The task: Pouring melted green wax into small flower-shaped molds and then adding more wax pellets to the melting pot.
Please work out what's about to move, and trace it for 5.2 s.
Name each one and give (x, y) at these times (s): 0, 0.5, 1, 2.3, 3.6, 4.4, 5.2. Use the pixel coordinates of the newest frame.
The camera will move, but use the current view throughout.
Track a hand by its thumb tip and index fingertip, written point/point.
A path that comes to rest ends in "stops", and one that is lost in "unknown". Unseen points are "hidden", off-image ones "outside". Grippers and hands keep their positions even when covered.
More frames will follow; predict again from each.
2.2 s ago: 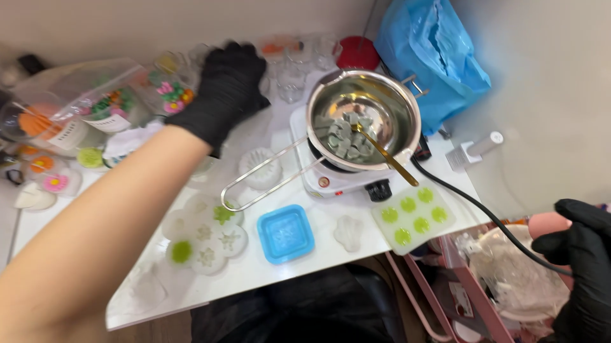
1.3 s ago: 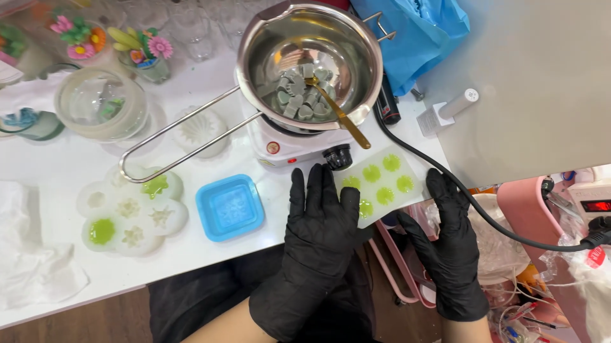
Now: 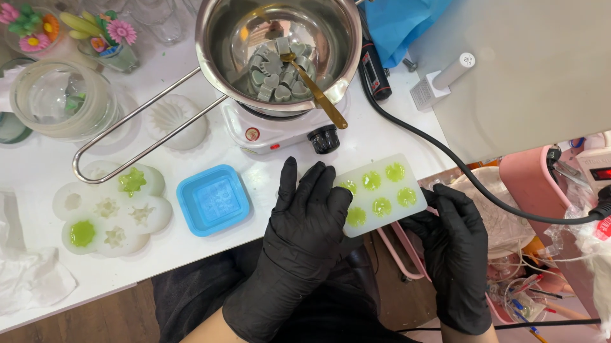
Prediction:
rectangular six-cavity flower mold with green wax: (376, 194) (383, 201) (382, 206) (183, 325) outside outside outside
left hand: (351, 240)/(337, 195) (357, 249)/(348, 196) (354, 256)/(340, 197) outside outside outside outside
right hand: (445, 205)/(438, 190) (440, 201)/(429, 194) (438, 202)/(425, 195) (249, 265)/(238, 249) outside outside outside

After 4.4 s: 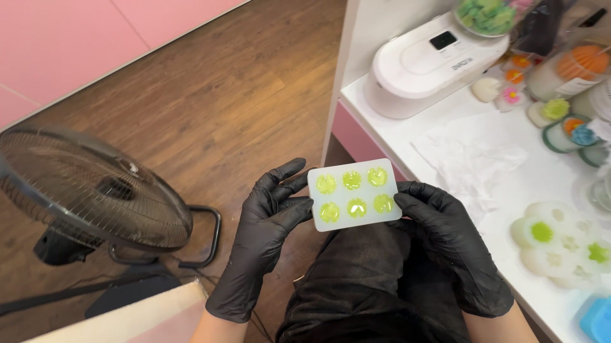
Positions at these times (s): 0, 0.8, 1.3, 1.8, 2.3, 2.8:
rectangular six-cavity flower mold with green wax: (354, 194) (406, 166) (403, 160) (409, 156) (424, 151) (430, 146)
left hand: (307, 205)/(299, 165) (366, 170)/(358, 143) (365, 166)/(358, 141) (372, 166)/(365, 143) (390, 163)/(384, 137) (398, 159)/(388, 135)
right hand: (402, 198)/(394, 189) (450, 175)/(443, 168) (444, 165)/(439, 163) (450, 159)/(450, 150) (461, 149)/(462, 143) (467, 144)/(469, 142)

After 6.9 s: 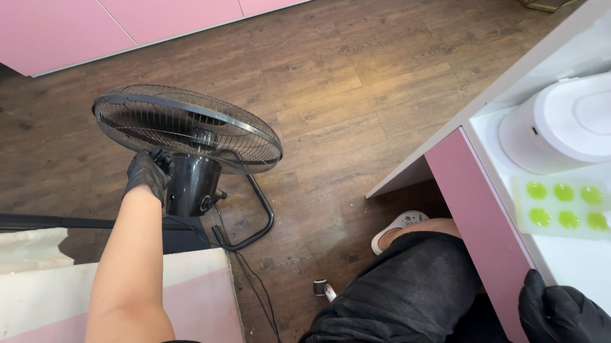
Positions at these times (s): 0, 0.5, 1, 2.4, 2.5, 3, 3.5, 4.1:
black floor fan: (191, 143) (197, 139) (341, 140) stops
crumpled white tissue: hidden outside outside outside (584, 223) outside outside outside
left hand: (146, 146)/(157, 148) (184, 140)/(194, 146) (411, 198)/(407, 180) (496, 237)/(509, 211) (528, 226)/(535, 198) outside (541, 66)/(558, 54) (527, 130)/(576, 84)

